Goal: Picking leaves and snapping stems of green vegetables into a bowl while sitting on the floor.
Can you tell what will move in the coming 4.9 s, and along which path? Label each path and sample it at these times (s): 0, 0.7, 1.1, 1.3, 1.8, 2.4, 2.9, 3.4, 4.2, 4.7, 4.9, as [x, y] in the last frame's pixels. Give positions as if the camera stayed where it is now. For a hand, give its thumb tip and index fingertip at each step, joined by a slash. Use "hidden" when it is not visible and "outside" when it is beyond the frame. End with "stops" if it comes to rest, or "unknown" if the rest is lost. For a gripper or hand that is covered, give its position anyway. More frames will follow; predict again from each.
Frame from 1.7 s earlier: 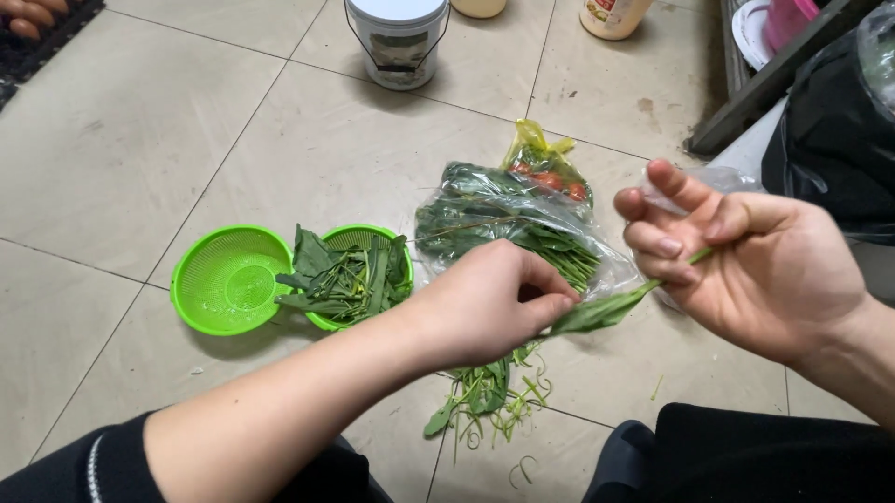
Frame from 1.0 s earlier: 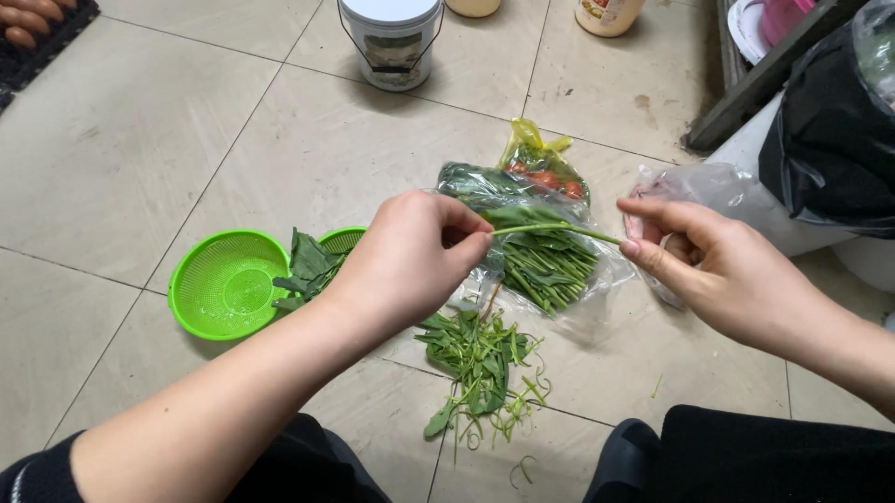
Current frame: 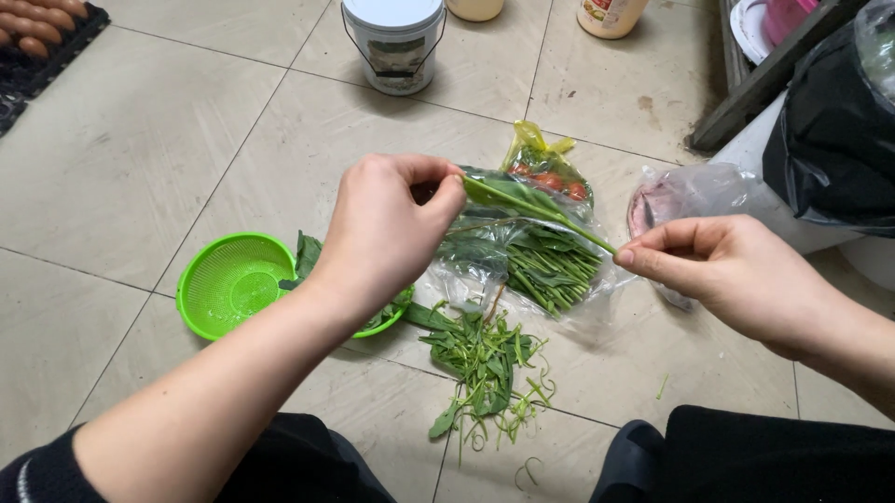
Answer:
green stalk with long leaf: [543, 210] [562, 237] [555, 229] [545, 208] [538, 225] [565, 270] [556, 252] [555, 246] [567, 245] [568, 267] [570, 269]
left hand: [450, 187]/[456, 191] [514, 225]/[502, 228] [513, 220]/[522, 220] [445, 180]/[454, 181] [455, 176]/[460, 176] [520, 279]/[533, 268] [535, 257]/[546, 266] [525, 242]/[538, 251] [539, 291]/[558, 280] [530, 264]/[518, 267] [530, 266]/[515, 275]
right hand: [632, 261]/[622, 276] [617, 269]/[608, 280] [613, 267]/[602, 282] [620, 267]/[610, 283] [618, 273]/[606, 285] [619, 279]/[615, 277] [619, 271]/[606, 261] [613, 282]/[594, 293] [616, 268]/[603, 286] [617, 265]/[585, 280] [615, 266]/[590, 285]

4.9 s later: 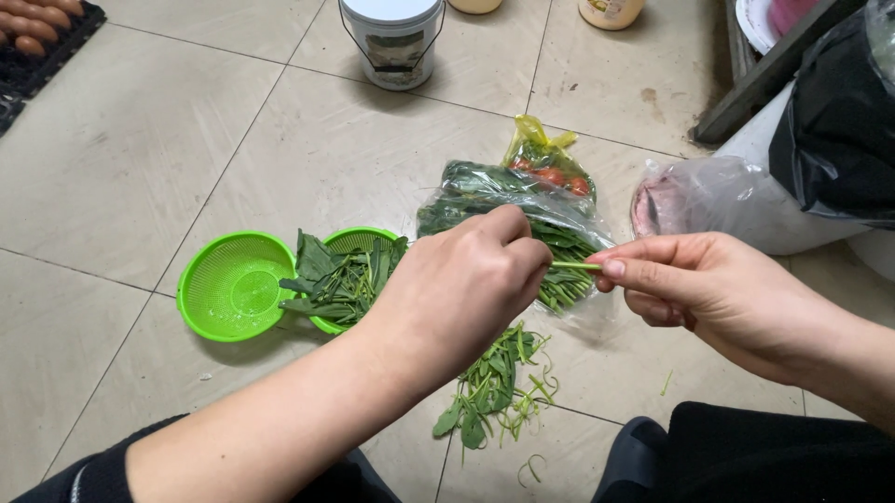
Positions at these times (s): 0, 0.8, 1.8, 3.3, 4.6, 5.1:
green stalk with long leaf: [573, 265] [530, 294] hidden hidden hidden hidden
branched leafy green stalk: hidden hidden hidden [540, 252] [549, 251] [540, 219]
left hand: [532, 263]/[517, 273] [505, 306]/[511, 310] [436, 275]/[412, 287] [407, 326]/[394, 309] [483, 260]/[483, 262] [430, 171]/[439, 175]
right hand: [619, 263]/[593, 282] [618, 256]/[587, 263] [552, 255]/[553, 256] [534, 262]/[543, 263] [633, 262]/[625, 275] [644, 247]/[630, 262]

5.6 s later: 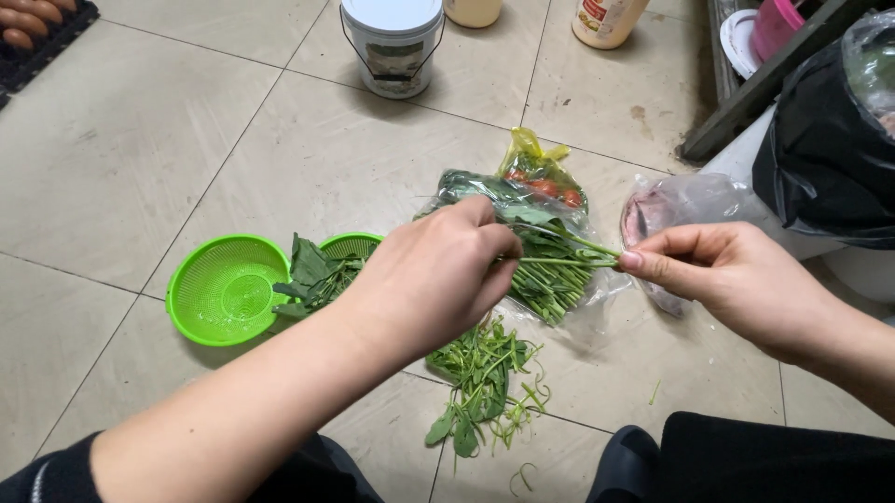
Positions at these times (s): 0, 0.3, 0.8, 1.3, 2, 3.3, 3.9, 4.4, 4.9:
branched leafy green stalk: [562, 249] [559, 243] [442, 200] [443, 219] hidden hidden hidden hidden hidden
thin green stalk with small leaf: hidden hidden hidden hidden [570, 260] [558, 252] [562, 249] [561, 256] [559, 286]
left hand: [502, 263]/[500, 260] [495, 235]/[511, 239] [446, 206]/[468, 227] [456, 235]/[452, 240] [482, 259]/[471, 268] [477, 192]/[481, 168] [513, 250]/[529, 237] [490, 190]/[510, 189] [527, 289]/[522, 289]
right hand: [634, 266]/[623, 282] [630, 263]/[619, 280] [581, 330]/[583, 328] [545, 285]/[550, 287] [666, 284]/[674, 290] [643, 283]/[636, 290] [617, 279]/[610, 284] [609, 279]/[597, 284] [590, 291]/[573, 285]

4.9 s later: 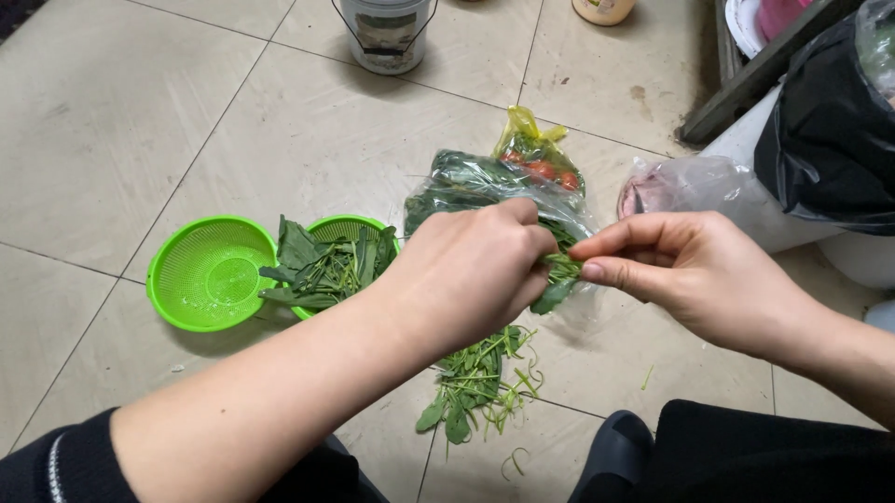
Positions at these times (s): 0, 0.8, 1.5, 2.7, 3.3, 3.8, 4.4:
thin green stalk with small leaf: [564, 268] [568, 226] [438, 219] hidden hidden hidden hidden
green stalk with yellow flowers: hidden hidden hidden [598, 238] [605, 238] [592, 212] [607, 254]
left hand: [531, 271]/[525, 271] [544, 232]/[548, 238] [439, 231]/[437, 253] [454, 234]/[456, 235] [493, 246]/[494, 245] [468, 181]/[478, 176] [561, 252]/[551, 246]
right hand: [595, 274]/[577, 267] [616, 236]/[593, 240] [570, 283]/[568, 285] [726, 238]/[725, 243] [721, 240]/[692, 243] [711, 241]/[686, 250] [667, 266]/[644, 269]

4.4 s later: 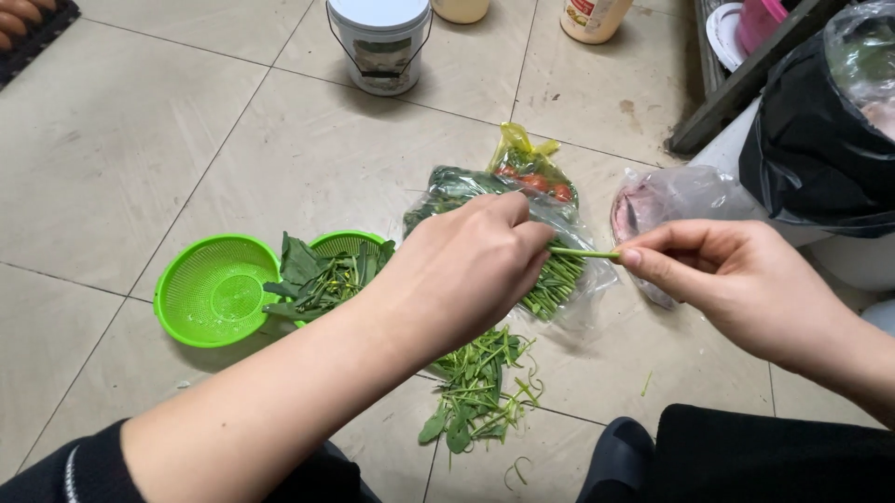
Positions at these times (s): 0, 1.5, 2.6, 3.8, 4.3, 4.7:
green stalk with yellow flowers: [580, 253] [413, 182] hidden hidden hidden hidden
leafy green stalk: hidden hidden [573, 252] [579, 261] [505, 232] [541, 260]
left hand: [535, 252]/[526, 247] [425, 186]/[436, 208] [478, 254]/[467, 262] [527, 260]/[527, 255] [499, 209]/[528, 213] [530, 232]/[557, 235]
right hand: [639, 264]/[619, 267] [556, 303]/[560, 306] [655, 276]/[644, 268] [619, 275]/[601, 279] [604, 304]/[581, 294] [578, 290]/[560, 286]

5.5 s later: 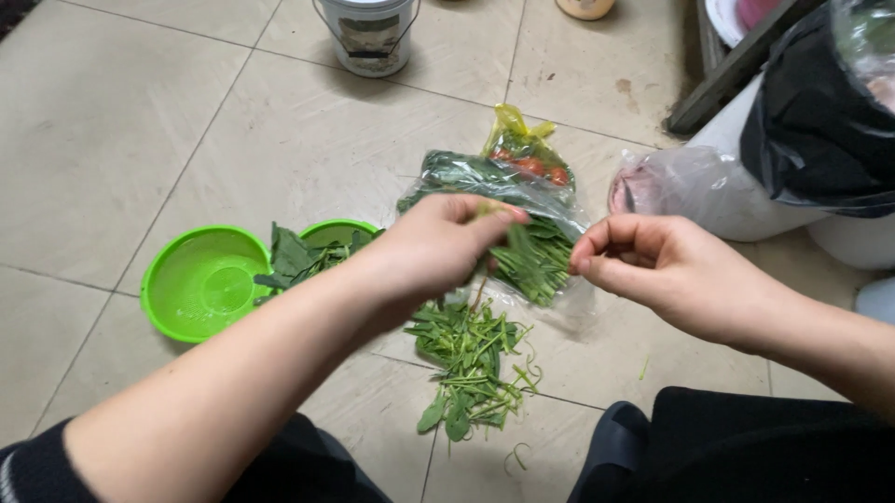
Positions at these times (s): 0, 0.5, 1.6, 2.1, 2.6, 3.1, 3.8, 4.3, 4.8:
long green stalk with narrow leaf: hidden hidden hidden [572, 229] [600, 262] [584, 246] [595, 275] [598, 253] [605, 256]
left hand: [509, 220]/[527, 230] [345, 211]/[293, 182] [427, 360]/[419, 304] [462, 266]/[456, 272] [482, 249]/[494, 238] [466, 203]/[478, 203] [553, 272]/[546, 267] [540, 264]/[544, 260] [550, 242]/[549, 239]
right hand: [592, 270]/[575, 275] [576, 322]/[561, 301] [533, 245]/[538, 249] [665, 252]/[664, 264] [706, 296]/[686, 313] [686, 287]/[667, 308] [643, 300]/[628, 309] [661, 262]/[644, 294] [669, 267]/[651, 296]

